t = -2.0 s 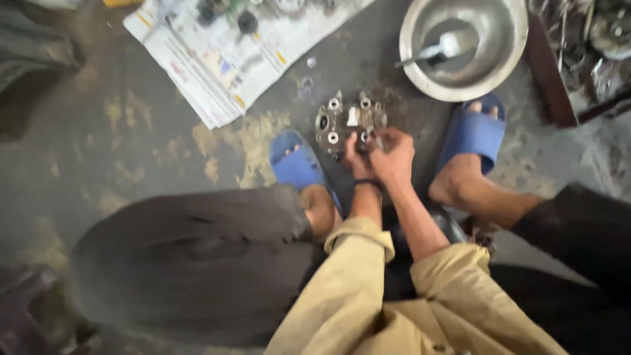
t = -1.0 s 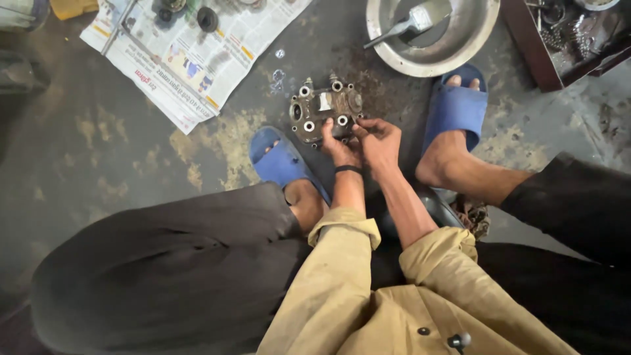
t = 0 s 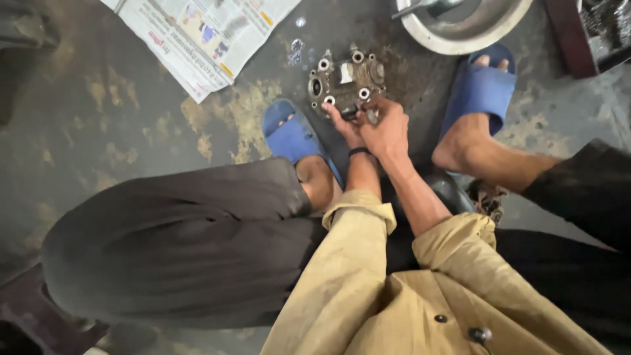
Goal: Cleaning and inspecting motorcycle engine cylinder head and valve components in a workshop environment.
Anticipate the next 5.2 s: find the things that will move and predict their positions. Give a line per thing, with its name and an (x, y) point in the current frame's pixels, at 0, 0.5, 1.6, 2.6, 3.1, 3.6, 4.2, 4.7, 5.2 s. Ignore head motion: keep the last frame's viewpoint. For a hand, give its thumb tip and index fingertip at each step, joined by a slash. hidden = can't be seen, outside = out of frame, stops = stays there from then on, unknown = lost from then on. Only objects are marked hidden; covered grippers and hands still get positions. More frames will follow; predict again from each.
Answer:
grimy metal cylinder head: (346, 85) (344, 93) (345, 90) (348, 100) (349, 98) (347, 92) (349, 92) (344, 85) (342, 86)
thin metal scraper blade: (371, 115) (370, 121) (378, 119) hidden hidden hidden (386, 112) (376, 102) (373, 95)
left hand: (324, 111)/(345, 97) (321, 108)/(347, 97) (324, 113)/(348, 99) (331, 121)/(357, 100) (330, 120)/(358, 104) (328, 117)/(354, 101) (327, 111)/(350, 92) stops
right hand: (361, 114)/(367, 106) (364, 124)/(370, 121) (371, 115)/(378, 107) (378, 129)/(380, 123) (380, 115)/(389, 104) (379, 114)/(392, 104) (376, 109)/(381, 100) (378, 103)/(374, 102) (375, 95)/(372, 92)

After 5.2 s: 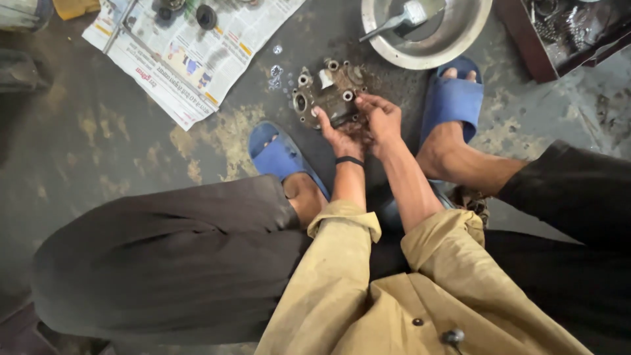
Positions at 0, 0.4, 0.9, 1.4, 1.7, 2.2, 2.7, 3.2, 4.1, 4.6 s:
grimy metal cylinder head: (328, 95) (331, 93) (337, 102) (336, 100) (350, 95) (350, 90) (351, 88) (345, 80) (351, 88) (352, 78)
thin metal scraper blade: (358, 101) (373, 96) (374, 101) (361, 120) (370, 112) (384, 100) (386, 98) (377, 101) (386, 105) (385, 113)
left hand: (313, 113)/(340, 101) (280, 102)/(322, 87) (314, 100)/(323, 95) (331, 124)/(339, 115) (324, 119)/(332, 108) (317, 127)/(323, 117) (309, 143)/(312, 134) (345, 115)/(346, 107) (351, 107)/(357, 108) (350, 97)/(355, 106)
right hand: (360, 101)/(357, 98) (367, 101)/(371, 88) (369, 108)/(371, 91) (358, 122)/(360, 110) (369, 101)/(370, 93) (378, 97)/(387, 91) (381, 99)/(383, 91) (369, 99)/(372, 89) (379, 101)/(389, 96) (379, 113)/(380, 103)

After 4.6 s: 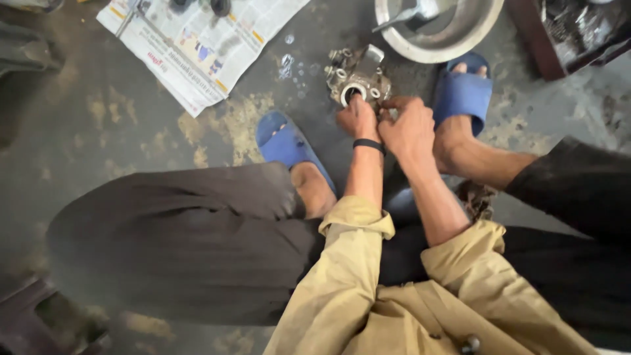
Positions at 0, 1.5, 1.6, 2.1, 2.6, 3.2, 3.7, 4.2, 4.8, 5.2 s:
grimy metal cylinder head: (358, 78) (348, 72) (348, 70) (350, 65) (345, 78) (340, 79) (343, 78) (343, 77) (330, 88) (345, 89)
thin metal scraper blade: (390, 113) (376, 108) (374, 108) (375, 102) (370, 111) (359, 102) (363, 108) (362, 106) (372, 101) (376, 108)
left hand: (355, 96)/(360, 106) (343, 85)/(351, 88) (341, 82)/(351, 88) (346, 82)/(353, 87) (339, 90)/(345, 88) (331, 90)/(338, 86) (339, 92)/(348, 91) (350, 93)/(358, 99) (302, 79)/(326, 82) (328, 74)/(350, 84)
right hand: (384, 113)/(386, 103) (369, 109)/(373, 101) (367, 107)/(370, 98) (369, 104)/(372, 94) (364, 113)/(367, 101) (356, 105)/(357, 99) (356, 110)/(359, 104) (367, 101)/(365, 101) (372, 113)/(374, 92) (373, 116)/(369, 100)

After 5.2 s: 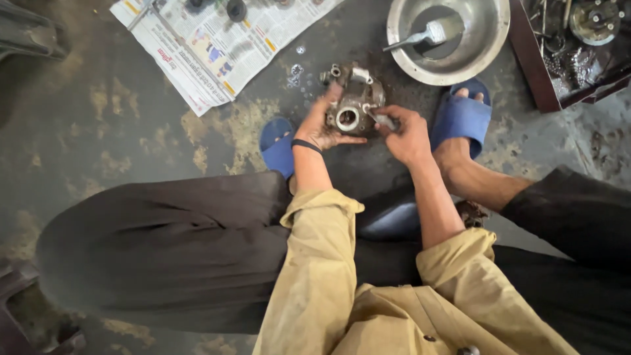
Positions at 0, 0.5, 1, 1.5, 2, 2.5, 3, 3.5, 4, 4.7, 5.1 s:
grimy metal cylinder head: (354, 99) (334, 98) (338, 102) (340, 99) (340, 99) (341, 106) (340, 104) (353, 95) (356, 90) (355, 89) (350, 84)
thin metal scraper blade: (383, 119) (382, 118) (372, 124) (373, 117) (372, 122) (371, 127) (373, 125) (378, 119) (377, 112) (367, 109) (369, 95)
left hand: (338, 82)/(359, 94) (329, 106)/(339, 99) (336, 113)/(344, 109) (335, 115)/(340, 112) (338, 117)/(347, 111) (337, 122)/(346, 115) (336, 117)/(345, 108) (346, 116)/(349, 117) (347, 95)/(350, 101) (342, 94)/(348, 97) (342, 87)/(348, 91)
right hand: (379, 127)/(377, 111) (377, 121)/(381, 110) (368, 123)/(371, 117) (374, 120)/(373, 114) (372, 121)/(373, 117) (370, 129)/(372, 122) (369, 125)/(372, 117) (373, 118)/(379, 111) (368, 116)/(369, 107) (360, 105)/(363, 95) (361, 91)/(365, 81)

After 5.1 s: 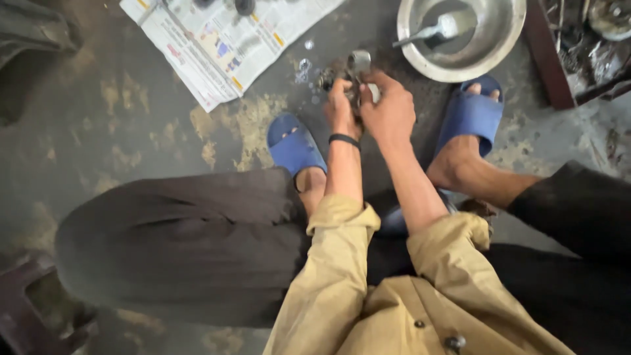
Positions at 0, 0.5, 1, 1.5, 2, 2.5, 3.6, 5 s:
grimy metal cylinder head: (353, 81) (353, 84) (354, 89) (354, 92) (366, 97) (359, 88) (362, 74) (344, 75)
thin metal scraper blade: (372, 92) (374, 98) (377, 89) (382, 88) (394, 101) (382, 108) (375, 109) (349, 99)
left hand: (345, 84)/(351, 89) (345, 82)/(352, 88) (348, 85)/(357, 95) (348, 85)/(353, 93) (360, 109)/(353, 91) (354, 50)/(338, 76) (365, 33)/(352, 61) (320, 40)/(323, 61)
right hand: (364, 88)/(368, 77) (365, 95)/(367, 87) (368, 83)/(372, 76) (374, 81)/(376, 74) (378, 105)/(386, 88) (371, 113)/(382, 96) (374, 113)/(376, 104) (343, 102)/(345, 91)

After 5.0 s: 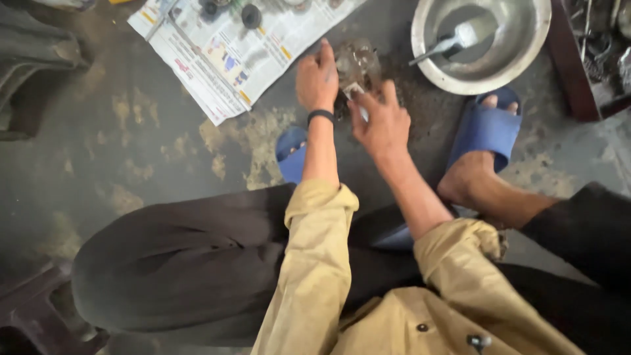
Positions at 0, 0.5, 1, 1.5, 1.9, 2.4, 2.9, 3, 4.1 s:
grimy metal cylinder head: (354, 75) (353, 76) (353, 79) (355, 74) (352, 71) (359, 73) (351, 76) (350, 81) (350, 88)
thin metal scraper blade: (358, 102) (367, 100) (364, 105) (362, 100) (352, 100) (366, 101) (368, 104) (368, 101) (375, 86)
left hand: (328, 40)/(332, 60) (325, 44)/(325, 64) (323, 40)/(327, 66) (328, 41)/(332, 56) (320, 48)/(334, 61) (331, 47)/(340, 62) (320, 53)/(330, 70) (317, 54)/(327, 71) (326, 53)/(317, 78)
right hand: (352, 105)/(354, 93) (359, 98)/(364, 92) (357, 107)/(358, 101) (353, 101)/(357, 91) (343, 94)/(347, 88) (356, 99)/(358, 92) (355, 102)/(360, 93) (354, 99)/(361, 90) (369, 94)/(373, 86)

